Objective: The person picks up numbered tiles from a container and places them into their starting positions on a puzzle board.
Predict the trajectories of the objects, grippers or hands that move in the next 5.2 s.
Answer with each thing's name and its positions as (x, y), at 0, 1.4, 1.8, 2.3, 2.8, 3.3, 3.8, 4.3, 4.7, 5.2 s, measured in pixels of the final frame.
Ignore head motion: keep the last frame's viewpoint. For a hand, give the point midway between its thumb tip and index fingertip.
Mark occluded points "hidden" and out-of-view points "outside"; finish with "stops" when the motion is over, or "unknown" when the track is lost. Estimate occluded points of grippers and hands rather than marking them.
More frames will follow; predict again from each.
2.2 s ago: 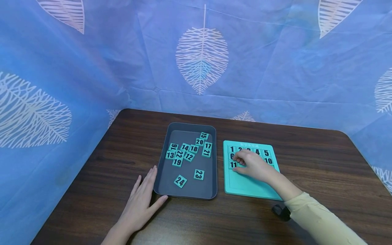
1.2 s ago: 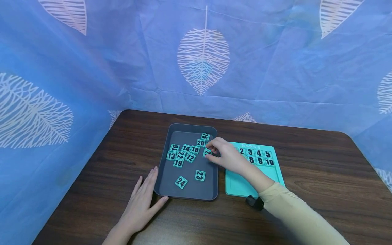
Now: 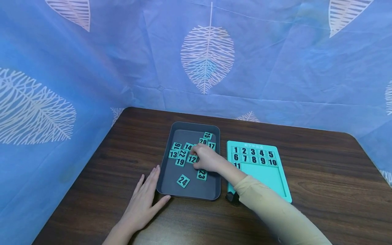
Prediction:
teal tile numbered 12: (192, 159) (250, 168) (248, 168) stops
right hand: (196, 159) (256, 168) (253, 169) (253, 168) (248, 165) (210, 151) (183, 153) (177, 157) (175, 159) (175, 162)

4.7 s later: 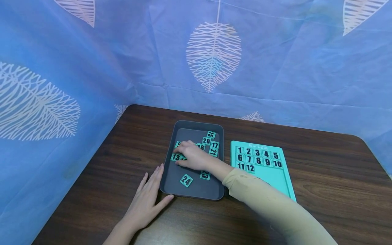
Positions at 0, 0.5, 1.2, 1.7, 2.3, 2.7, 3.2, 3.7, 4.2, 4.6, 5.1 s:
teal tile numbered 13: (176, 157) (176, 159) (181, 157) (222, 157) (256, 165) (263, 170) stops
right hand: (179, 158) (178, 161) (184, 158) (226, 157) (259, 165) (266, 169) (264, 171) (262, 170) (237, 154) (206, 148) (195, 144)

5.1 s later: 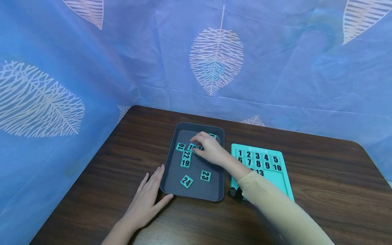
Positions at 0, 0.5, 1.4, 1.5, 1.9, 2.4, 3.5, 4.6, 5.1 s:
teal tile numbered 14: (192, 147) (191, 148) (192, 150) (192, 149) (211, 141) (258, 157) (271, 175) hidden hidden
right hand: (196, 145) (193, 148) (194, 150) (195, 148) (215, 141) (261, 157) (275, 175) (229, 140) (213, 131)

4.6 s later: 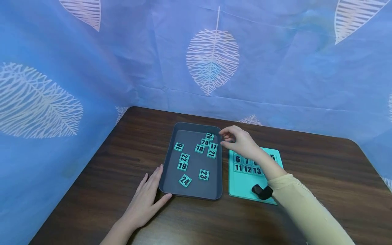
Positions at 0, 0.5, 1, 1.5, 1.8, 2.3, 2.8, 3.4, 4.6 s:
teal tile numbered 15: (209, 137) (209, 137) (208, 137) (204, 138) (201, 139) (197, 142) (196, 142) (194, 144) (271, 160)
right hand: (226, 139) (210, 131) (209, 131) (207, 136) (204, 139) (201, 139) (199, 142) (198, 144) (274, 161)

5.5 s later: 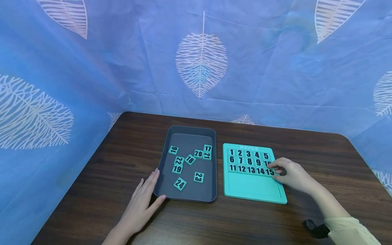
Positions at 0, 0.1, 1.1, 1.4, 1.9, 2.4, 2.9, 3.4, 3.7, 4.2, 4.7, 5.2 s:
teal tile numbered 16: (173, 150) (173, 150) (173, 150) (173, 150) (173, 150) (173, 150) (173, 150) (173, 154) (175, 155) (185, 148) (229, 160) (236, 172)
right hand: (275, 173) (274, 173) (227, 155) (201, 151) (186, 146) (178, 149) (177, 148) (178, 152) (179, 154) (191, 149) (232, 162) (241, 173)

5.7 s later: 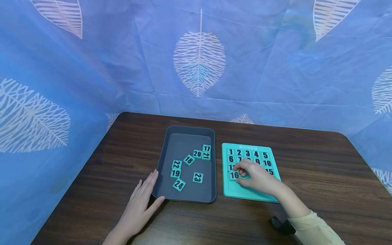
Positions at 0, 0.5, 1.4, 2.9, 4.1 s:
right hand: (240, 177) (238, 178) (236, 178) (208, 143) (203, 148)

